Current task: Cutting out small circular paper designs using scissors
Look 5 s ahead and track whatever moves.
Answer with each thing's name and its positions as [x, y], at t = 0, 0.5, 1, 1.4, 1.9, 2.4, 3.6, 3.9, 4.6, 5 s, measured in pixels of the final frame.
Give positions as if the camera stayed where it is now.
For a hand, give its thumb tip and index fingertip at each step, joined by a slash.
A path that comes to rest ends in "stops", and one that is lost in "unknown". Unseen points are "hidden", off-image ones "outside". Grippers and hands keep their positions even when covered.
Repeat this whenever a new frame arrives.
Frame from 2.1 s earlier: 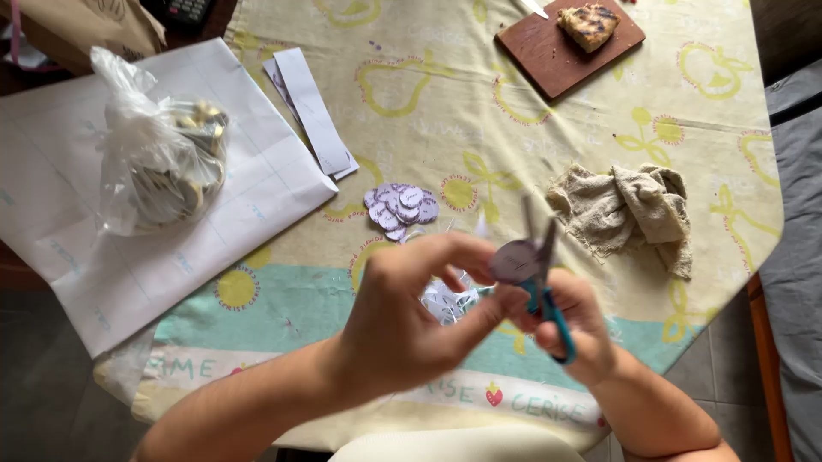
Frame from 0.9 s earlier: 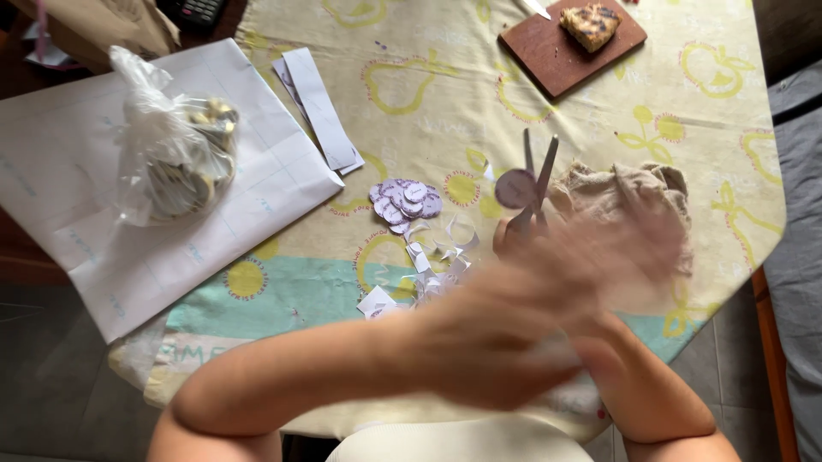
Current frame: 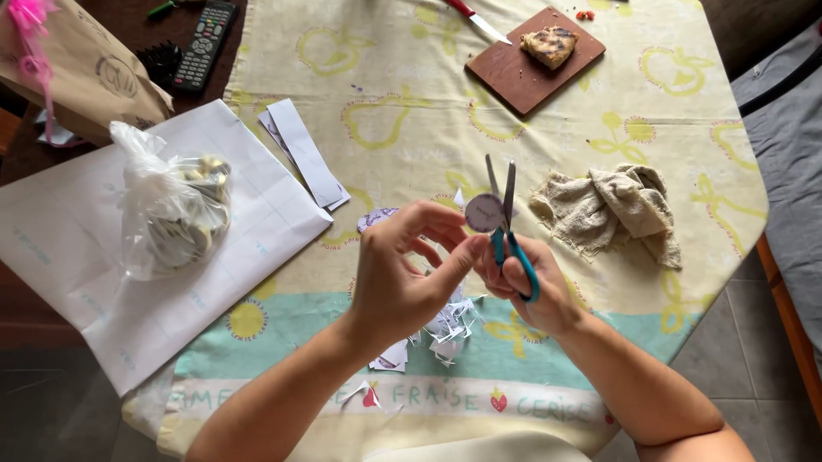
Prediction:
teal-handled scissors: [506, 231] [489, 256] [488, 265] [485, 268] [484, 268] [483, 269] [483, 270] [484, 271] [522, 229] [522, 200]
round purple-patterned paper label: [484, 213] [464, 237] [459, 247] [456, 248] [454, 248] [450, 246] [443, 246] [442, 244] [466, 251] [476, 227]
left hand: [487, 246]/[467, 226] [469, 239]/[464, 261] [461, 248]/[457, 269] [459, 249]/[450, 272] [457, 250]/[449, 267] [456, 247]/[446, 266] [448, 243]/[440, 262] [445, 241]/[435, 262] [470, 258]/[467, 222] [459, 231]/[464, 212]
right hand: [509, 259]/[490, 277] [491, 292]/[493, 291] [490, 305]/[485, 303] [489, 306]/[493, 308] [490, 308]/[499, 309] [490, 310]/[503, 308] [486, 313]/[507, 307] [485, 313]/[509, 307] [486, 261]/[486, 258] [489, 231]/[493, 233]

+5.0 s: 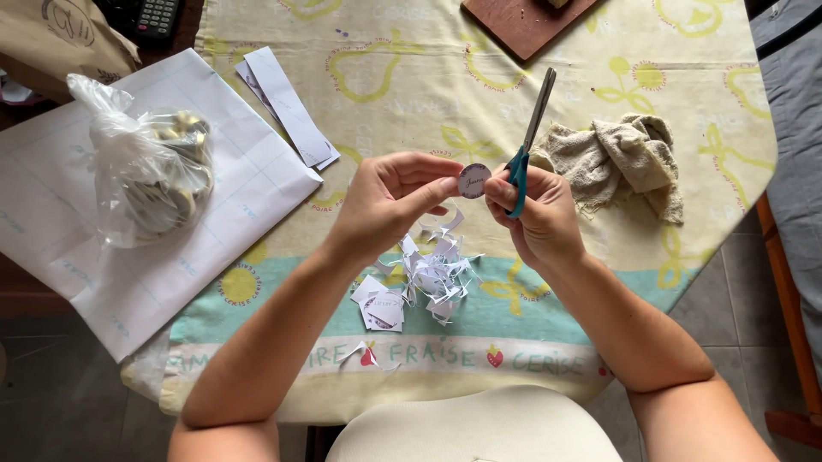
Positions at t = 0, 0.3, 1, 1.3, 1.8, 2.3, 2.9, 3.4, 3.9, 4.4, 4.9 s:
teal-handled scissors: [524, 151] [511, 164] [480, 213] [535, 161] [519, 156] [509, 162] [502, 167] [482, 186] [563, 188] [499, 206] [491, 210]
round purple-patterned paper label: [474, 181] [456, 184] [456, 194] [396, 130] [390, 191] [390, 191] [390, 191] hidden hidden hidden hidden
paper piece with purple circular design: hidden hidden hidden [384, 307] [384, 307] [384, 307] [384, 295] [397, 271] [506, 221] [470, 169] [465, 175]
left hand: [456, 185]/[462, 165] [463, 185]/[462, 183] [461, 193]/[464, 202] [406, 140]/[397, 126] [365, 279]/[377, 277] [373, 320]/[381, 295] [382, 307]/[375, 272] [382, 281]/[377, 294] [515, 233]/[496, 212] [475, 181]/[466, 201] [469, 187]/[465, 198]
right hand: [488, 186]/[492, 188] [500, 194]/[473, 207] [466, 250]/[448, 249] [500, 194]/[487, 211] [491, 181]/[486, 203] [483, 189]/[482, 211] [476, 194]/[478, 215] [472, 217]/[465, 229] [519, 220]/[525, 222] [504, 248]/[478, 251] [494, 244]/[484, 255]

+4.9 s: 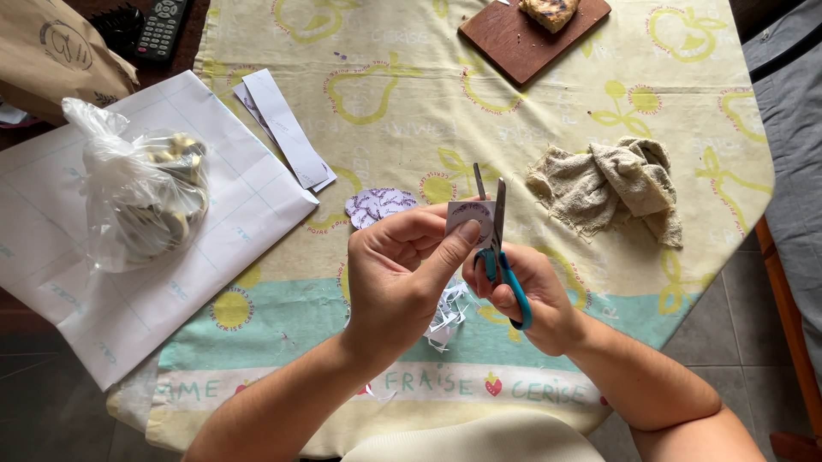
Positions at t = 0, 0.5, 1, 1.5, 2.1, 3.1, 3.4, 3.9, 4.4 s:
teal-handled scissors: [496, 252] [500, 261] [506, 265] [500, 264] [477, 286] [456, 293] stops
paper piece with purple circular design: [470, 222] [471, 231] [478, 243] [470, 238] [447, 259] [418, 261] stops
left hand: [474, 232]/[470, 242] [474, 242]/[470, 249] [480, 257]/[475, 266] [474, 249]/[466, 258] [458, 266]/[457, 273] [432, 269]/[434, 287] [431, 272]/[433, 293] [432, 272]/[430, 283] [429, 270]/[428, 280]
right hand: [500, 291]/[488, 296] [506, 305]/[501, 308] [513, 310]/[502, 309] [512, 306]/[507, 312] [484, 325]/[473, 336] [460, 323]/[456, 338] [458, 322]/[459, 338] [460, 322]/[470, 339] [455, 322]/[470, 339]

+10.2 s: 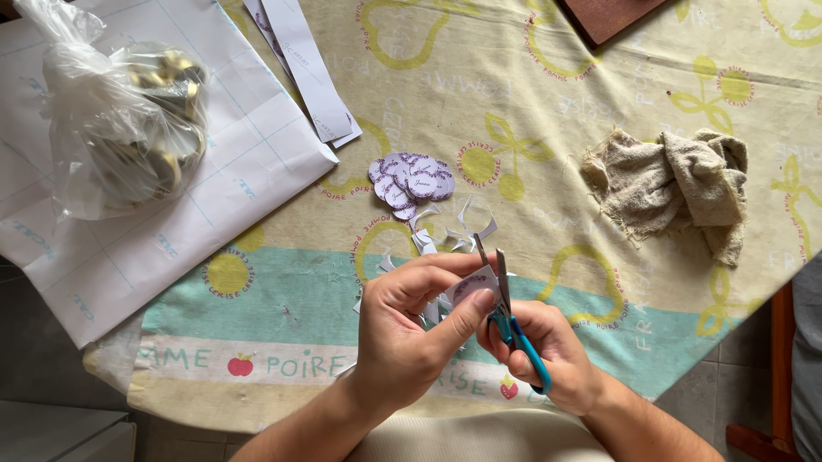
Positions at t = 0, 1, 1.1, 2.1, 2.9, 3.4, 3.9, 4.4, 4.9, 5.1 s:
paper piece with purple circular design: [473, 287] [473, 297] [473, 297] [469, 296] [469, 296] [474, 301] stops
left hand: [488, 297]/[485, 302] [489, 299]/[475, 318] [490, 302]/[472, 317] [487, 302]/[464, 320] [488, 302]/[467, 319] stops
right hand: [512, 360]/[506, 358] [516, 366]/[506, 360] [515, 365]/[509, 361] [514, 365]/[519, 362] [515, 366]/[519, 363] [517, 367]/[520, 363] [517, 373]/[511, 367] [513, 368]/[514, 365] [517, 371]/[522, 368] [515, 367]/[524, 368]

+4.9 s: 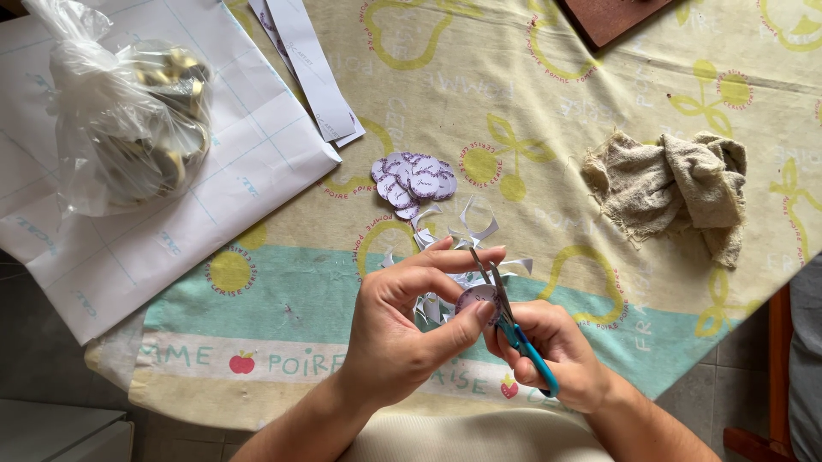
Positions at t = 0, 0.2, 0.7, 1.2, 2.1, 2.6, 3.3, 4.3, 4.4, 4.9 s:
teal-handled scissors: [507, 321] [506, 320] [508, 322] [507, 318] [507, 320] [507, 319] [581, 309] [547, 281] [523, 295] [513, 309]
paper piece with purple circular design: [477, 302] [474, 299] [476, 304] [475, 297] [471, 298] [470, 294] [491, 306] [489, 280] [480, 279] [495, 289]
left hand: [493, 306]/[470, 325] [490, 303]/[473, 319] [491, 303]/[474, 320] [496, 298]/[480, 322] [493, 303]/[470, 323] [488, 302]/[468, 319] [500, 316]/[498, 312] [493, 287]/[491, 287] [493, 285]/[493, 296] [504, 295]/[495, 322]
right hand: [519, 367]/[523, 365] [517, 363]/[525, 365] [520, 368]/[523, 366] [515, 361]/[518, 361] [517, 366]/[520, 360] [519, 366]/[522, 360] [550, 344]/[539, 325] [556, 325]/[505, 323] [525, 336]/[482, 330] [517, 347]/[492, 342]

